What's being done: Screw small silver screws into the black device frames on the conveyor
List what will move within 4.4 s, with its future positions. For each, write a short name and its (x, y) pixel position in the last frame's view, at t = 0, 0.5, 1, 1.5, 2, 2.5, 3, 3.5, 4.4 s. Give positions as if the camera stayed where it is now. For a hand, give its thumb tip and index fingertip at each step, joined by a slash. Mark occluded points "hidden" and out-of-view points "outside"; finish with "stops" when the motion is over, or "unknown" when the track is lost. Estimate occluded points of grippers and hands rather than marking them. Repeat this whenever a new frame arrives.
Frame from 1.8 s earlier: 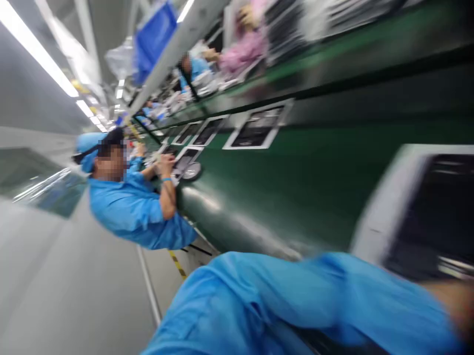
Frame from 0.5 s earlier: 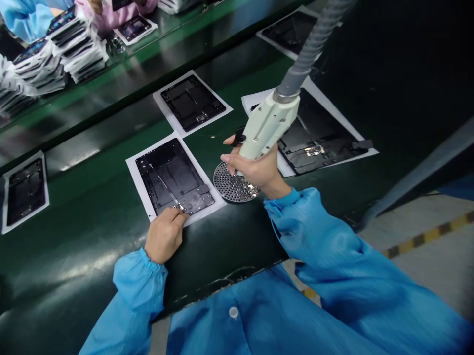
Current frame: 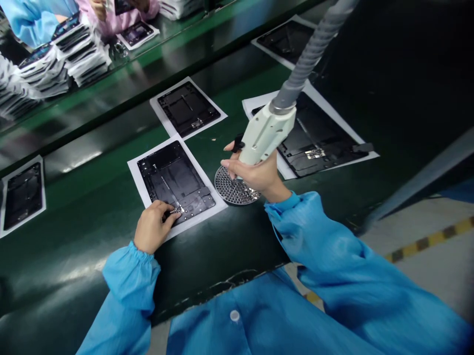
pale green electric screwdriver: (265, 136) (282, 129) (235, 162) (238, 166) (238, 164) (214, 176) (217, 187) (277, 129) (243, 143)
left hand: (178, 213)/(175, 210) (187, 215)/(188, 216) (185, 213)/(185, 215) (188, 213)/(188, 214) (194, 214)/(191, 212) (196, 213)/(193, 216) (192, 212)/(194, 212) (196, 214)/(190, 216) (195, 217)/(187, 203)
right hand: (220, 162)/(226, 152) (214, 166)/(222, 151) (194, 193)/(194, 178) (187, 202)/(189, 189) (188, 202)/(191, 184) (175, 206)/(181, 190) (180, 215)/(182, 204) (214, 169)/(223, 158) (203, 171)/(212, 164)

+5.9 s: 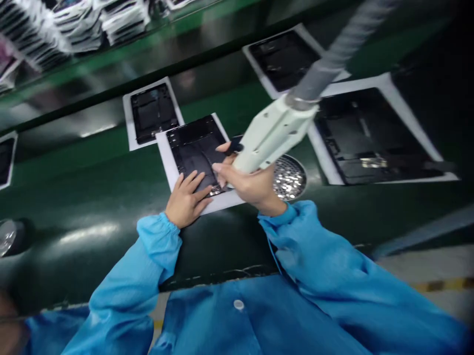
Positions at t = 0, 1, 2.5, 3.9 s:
pale green electric screwdriver: (273, 136) (286, 129) (255, 163) (349, 117)
black device frame on white sheet: (199, 155) (202, 163) (136, 114) (136, 114)
black device frame on white sheet: (153, 112) (153, 112) (128, 104) (209, 159)
left hand: (210, 200)/(210, 189) (211, 206)/(212, 193) (127, 143)/(129, 136) (208, 205)/(213, 200)
right hand: (210, 165)/(216, 154) (212, 165)/(221, 152) (243, 170)/(239, 169) (267, 145)/(279, 133)

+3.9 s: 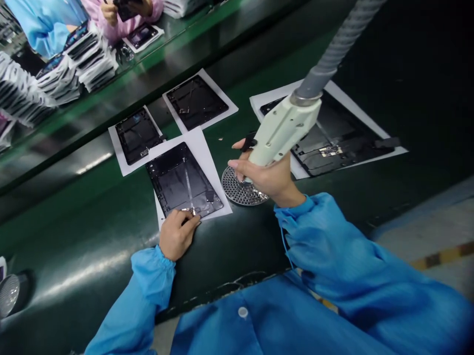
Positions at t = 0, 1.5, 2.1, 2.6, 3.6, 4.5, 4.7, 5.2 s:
pale green electric screwdriver: (282, 131) (323, 82) (244, 155) (224, 163) (208, 183) (269, 115) (263, 119) (261, 120)
black device frame on white sheet: (184, 182) (182, 181) (181, 181) (179, 181) (174, 176) (182, 177) stops
left hand: (198, 222)/(201, 216) (184, 203)/(183, 203) (197, 205)/(197, 206) (199, 205)/(198, 205) (195, 207)/(196, 210) (196, 213)/(193, 211) stops
right hand: (228, 163)/(235, 151) (258, 145)/(249, 118) (217, 196)/(201, 176) (186, 212)/(184, 175) (174, 210)/(177, 198) (219, 147)/(228, 137) stops

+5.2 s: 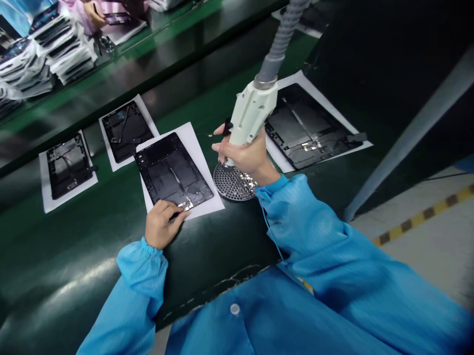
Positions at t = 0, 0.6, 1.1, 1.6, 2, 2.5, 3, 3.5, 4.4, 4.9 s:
pale green electric screwdriver: (250, 115) (312, 105) (286, 105) (274, 117) (275, 116) (271, 118) (269, 125) (192, 171) (250, 169) (214, 191)
black device frame on white sheet: (173, 175) (169, 180) (169, 180) (173, 176) (173, 174) (173, 174) (173, 178) (164, 183) (155, 173) (110, 147)
black device frame on white sheet: (127, 130) (127, 130) (127, 130) (127, 130) (127, 130) (127, 130) (127, 130) (127, 130) (127, 130) (62, 157)
left hand: (188, 212)/(184, 210) (243, 184)/(238, 182) (228, 200)/(227, 197) (187, 211)/(189, 207) (187, 211)/(189, 207) (186, 211)/(188, 207) (158, 195)/(149, 196) (161, 197)/(154, 208) (138, 181)/(133, 184) (108, 159)/(104, 151)
right hand: (208, 146)/(216, 135) (230, 162)/(235, 138) (225, 146)/(234, 132) (222, 153)/(229, 139) (221, 153)/(229, 141) (218, 154)/(229, 142) (201, 175)/(208, 156) (159, 207)/(166, 191) (206, 201)/(209, 187) (194, 206)/(191, 197)

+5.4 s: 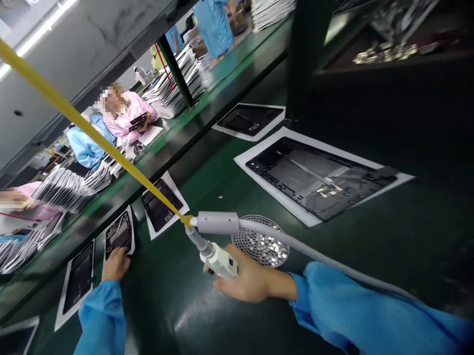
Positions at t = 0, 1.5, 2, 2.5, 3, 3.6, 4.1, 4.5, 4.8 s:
pale green electric screwdriver: hidden (261, 202) (279, 194) (273, 226) (238, 242) (232, 271) (265, 194) (259, 197) (259, 198)
black device frame on white sheet: (118, 235) (205, 255) (207, 264) (206, 252) (202, 256) (197, 254) stops
flex cable with small connector board: hidden (190, 242) (164, 224) (210, 263) (210, 262) (203, 256) stops
left hand: (127, 257)/(131, 250) (194, 269)/(192, 264) (193, 243)/(190, 246) (234, 288)/(232, 290) (240, 297)/(239, 288) (236, 304)/(240, 294) (227, 296)/(225, 282) stops

